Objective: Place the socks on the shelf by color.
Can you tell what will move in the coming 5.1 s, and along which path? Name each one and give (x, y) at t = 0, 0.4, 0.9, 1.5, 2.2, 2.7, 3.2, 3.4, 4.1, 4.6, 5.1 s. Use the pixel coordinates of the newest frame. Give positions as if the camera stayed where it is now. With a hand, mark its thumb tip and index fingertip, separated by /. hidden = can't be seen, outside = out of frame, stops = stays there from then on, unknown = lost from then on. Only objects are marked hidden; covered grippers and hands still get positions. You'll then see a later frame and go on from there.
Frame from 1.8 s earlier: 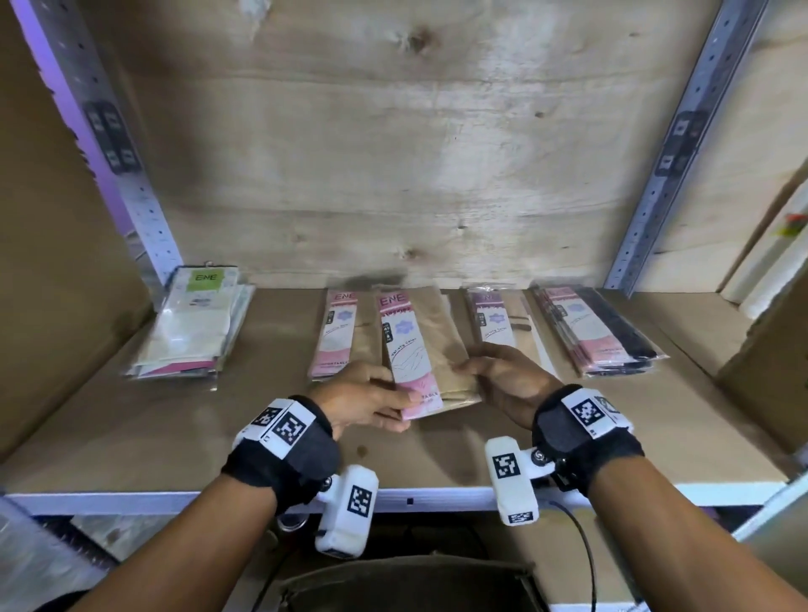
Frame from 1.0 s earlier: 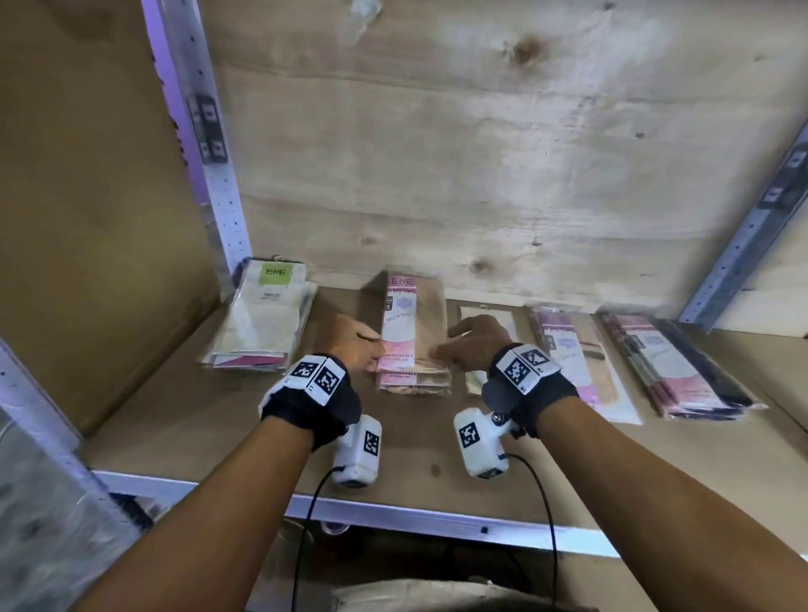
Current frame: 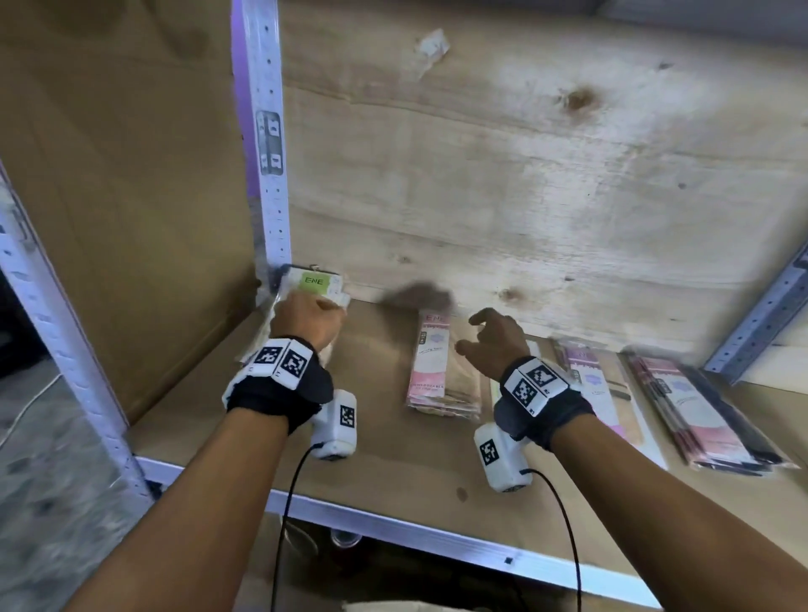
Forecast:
green pack of pale socks: (307, 293) (303, 317) (311, 323) (367, 342) (448, 368) (499, 431) (527, 419) (553, 387) (526, 365) (524, 378) (523, 379)
left hand: (337, 307)/(332, 309) (300, 330)/(277, 327) (295, 343)/(292, 347) (348, 301)/(337, 338) (429, 333)/(425, 326) (464, 347)/(457, 346) (477, 319)/(479, 338) (547, 379)/(531, 381) (525, 389)/(493, 369) (522, 410)/(497, 381) (522, 403)/(498, 374)
right hand: (455, 343)/(470, 321) (362, 339)/(359, 336) (330, 353)/(344, 359) (381, 344)/(393, 328) (489, 369)/(498, 361) (539, 446)/(526, 429) (578, 448)/(572, 433) (585, 419)/(577, 403) (546, 401)/(559, 384) (547, 407)/(553, 398) (548, 400)/(555, 388)

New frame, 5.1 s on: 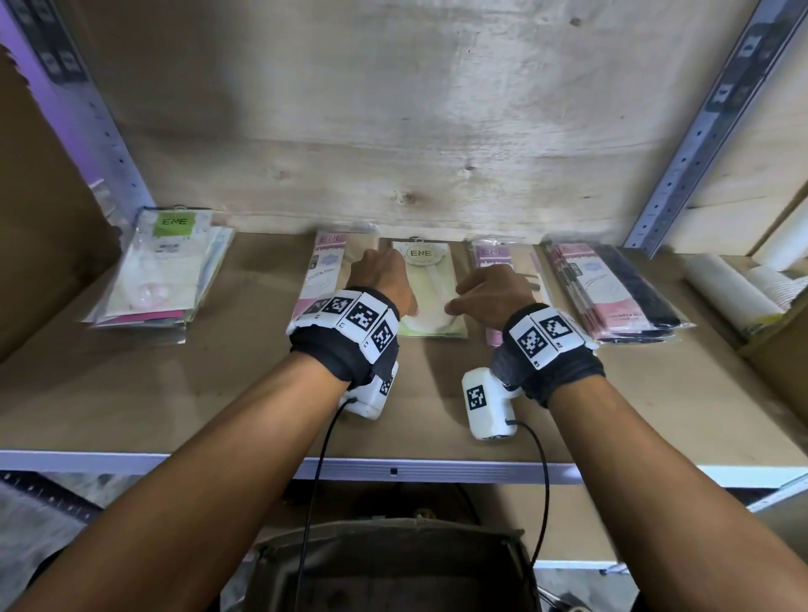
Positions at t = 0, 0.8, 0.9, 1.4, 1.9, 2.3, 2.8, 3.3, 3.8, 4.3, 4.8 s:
green pack of pink socks: (160, 266) (160, 266) (159, 264) (179, 271) (193, 259) (380, 312) (432, 334) (441, 327) (444, 302) (435, 245) (426, 266)
left hand: (417, 312)/(392, 286) (104, 273)/(109, 280) (106, 279)/(106, 287) (146, 275)/(144, 275) (184, 243)/(189, 237) (361, 294)/(373, 287) (384, 242)/(386, 246) (373, 220)/(383, 239) (432, 343)/(431, 333) (395, 278)/(389, 265) (398, 289)/(391, 281)
right hand: (446, 304)/(457, 291) (246, 288)/(238, 289) (215, 293)/(207, 291) (201, 300)/(212, 296) (243, 342)/(237, 288) (413, 317)/(424, 331) (472, 347)/(467, 341) (485, 346)/(487, 346) (466, 325)/(472, 329) (458, 288)/(465, 279) (441, 308)/(455, 294)

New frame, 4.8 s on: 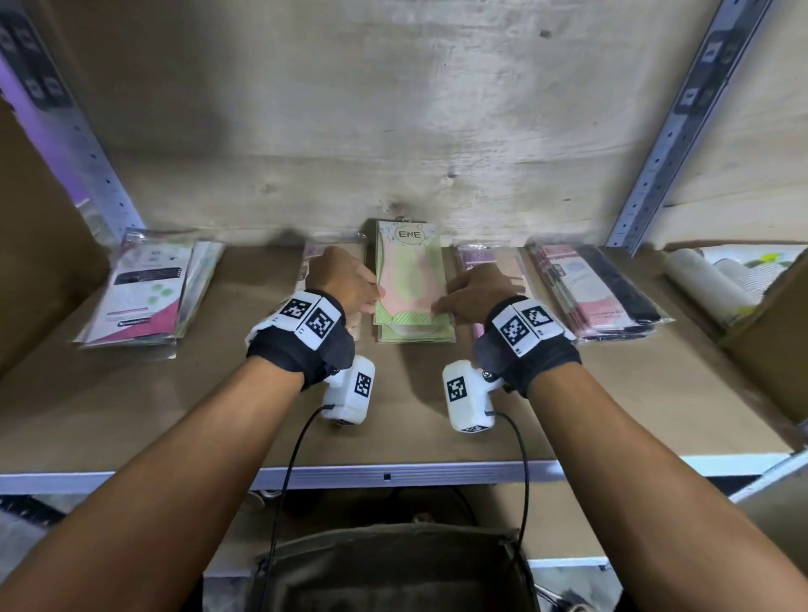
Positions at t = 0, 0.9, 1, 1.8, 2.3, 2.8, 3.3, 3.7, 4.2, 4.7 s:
green pack of pink socks: (412, 273) (413, 292) (411, 293) (402, 282) stops
black stocking pack with pink label: (141, 289) (141, 289) (141, 289) (141, 289) (164, 290) (257, 208) (407, 281) (437, 328) (440, 343) (424, 339)
left hand: (385, 297)/(378, 289) (396, 313)/(378, 298) (393, 310)/(377, 297) (107, 278)/(109, 288) (119, 311)/(129, 302) (215, 225)/(207, 232) (388, 271)/(384, 288) (379, 257)/(371, 254) (358, 264)/(359, 288) (334, 251)/(339, 281)
right hand: (429, 313)/(442, 299) (429, 322)/(454, 297) (432, 321)/(455, 299) (261, 291)/(256, 291) (193, 304)/(203, 286) (330, 168)/(317, 198) (431, 311)/(428, 310) (473, 347)/(459, 329) (497, 353)/(491, 340) (485, 348)/(475, 333)

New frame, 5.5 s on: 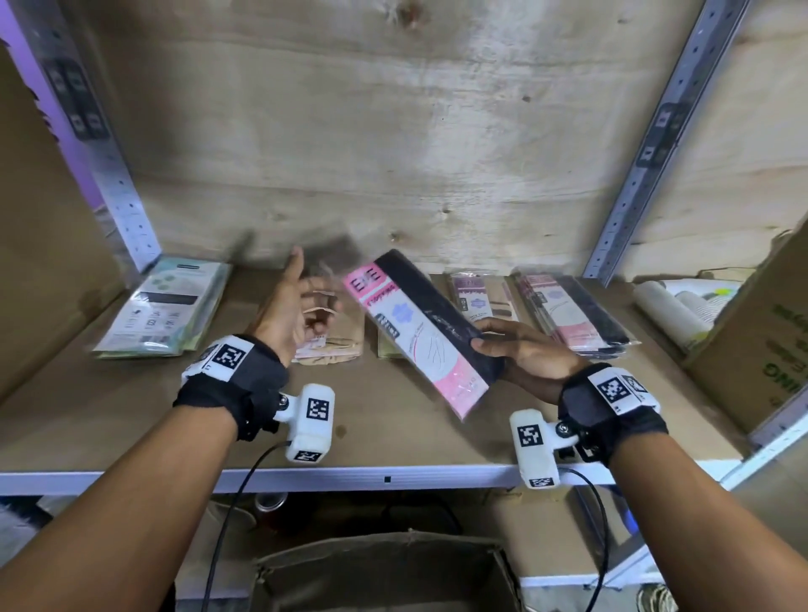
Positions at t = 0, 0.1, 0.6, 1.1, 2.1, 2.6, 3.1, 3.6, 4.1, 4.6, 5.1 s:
black stocking pack with pink label: (423, 331) (429, 316) (450, 305) (516, 280) (565, 308) (572, 308) stops
fishnet stocking pack with blue label: (164, 305) (164, 305) (164, 305) (164, 305) (164, 305) (164, 305) (164, 305) (164, 305) (183, 304) (194, 312) (233, 267)
left hand: (304, 246)/(342, 288) (333, 252)/(367, 298) (453, 348)/(458, 334) (523, 319)/(510, 308) (584, 327)/(557, 317) (549, 297)/(531, 295) (371, 295)/(377, 305) (161, 275)/(166, 289) (134, 310)/(127, 303) (149, 326)/(149, 342) (194, 234)/(212, 260)
right hand: (472, 349)/(464, 340) (474, 342)/(463, 328) (489, 335)/(483, 327) (561, 321)/(567, 308) (617, 326)/(622, 324) (629, 299)/(631, 295) (471, 319)/(473, 317) (296, 307)/(294, 304) (194, 332)/(192, 331) (204, 328)/(212, 325) (287, 311)/(272, 284)

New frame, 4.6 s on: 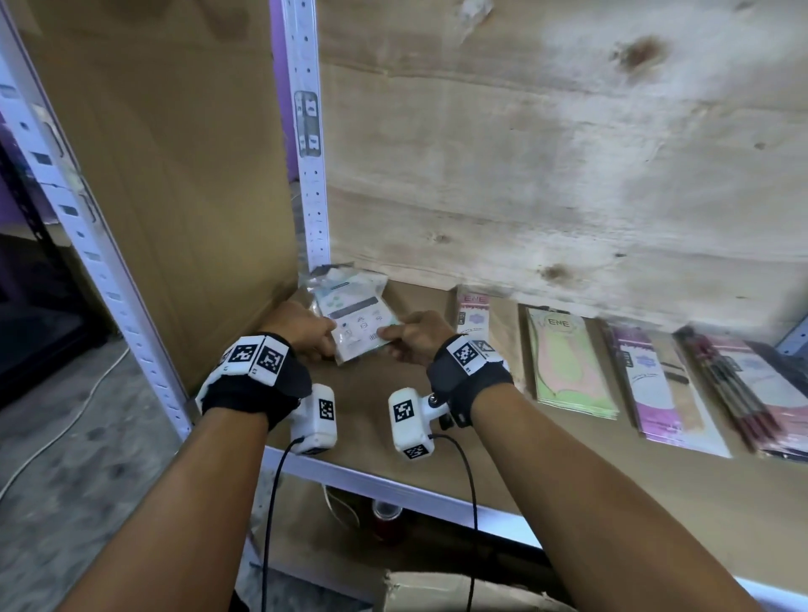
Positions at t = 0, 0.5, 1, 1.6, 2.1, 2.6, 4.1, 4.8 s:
fishnet stocking pack with blue label: (355, 315) (412, 285) (541, 374) (587, 425) (587, 417) (590, 400) (629, 347) (677, 384)
left hand: (332, 326)/(327, 340) (402, 254)/(405, 278) (532, 347)/(534, 346) (528, 318)/(529, 336) (527, 315)/(530, 336) (503, 289)/(521, 323) (608, 374)/(590, 356) (658, 404)/(620, 376)
right hand: (378, 337)/(386, 336) (478, 342)/(468, 312) (597, 392)/(589, 390) (649, 446)/(636, 424) (660, 440)/(648, 417) (656, 425)/(638, 411) (658, 390)/(670, 372) (709, 406)/(718, 400)

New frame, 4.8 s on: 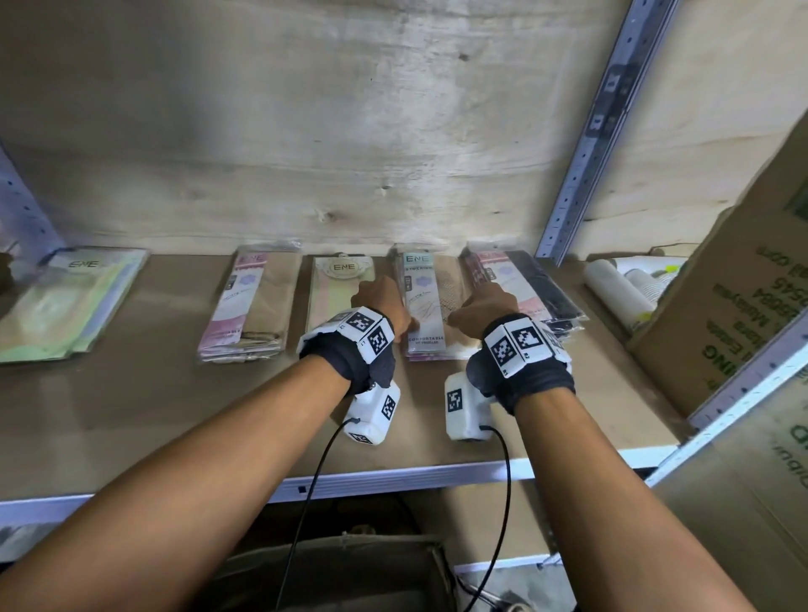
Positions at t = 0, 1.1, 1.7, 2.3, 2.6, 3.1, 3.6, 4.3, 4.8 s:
fishnet stocking pack with blue label: (433, 303) (394, 291) stops
green pack of orange socks: (57, 303) (57, 303) (57, 303) (76, 312) (84, 313) (97, 314) (209, 343) (324, 290) (335, 273)
left hand: (421, 325)/(394, 307) (291, 273)/(294, 283) outside (15, 339)/(12, 352) (33, 338)/(39, 348) (45, 315)/(43, 331) (113, 266)/(119, 273) (269, 277)/(276, 284) (314, 297)/(296, 284)
right hand: (458, 317)/(470, 309) (387, 300)/(384, 304) (141, 306)/(137, 306) (98, 337)/(111, 336) (114, 338)/(136, 335) (115, 318)/(134, 316) (252, 341)/(260, 347) (355, 307)/(358, 307) (358, 309)/(366, 292)

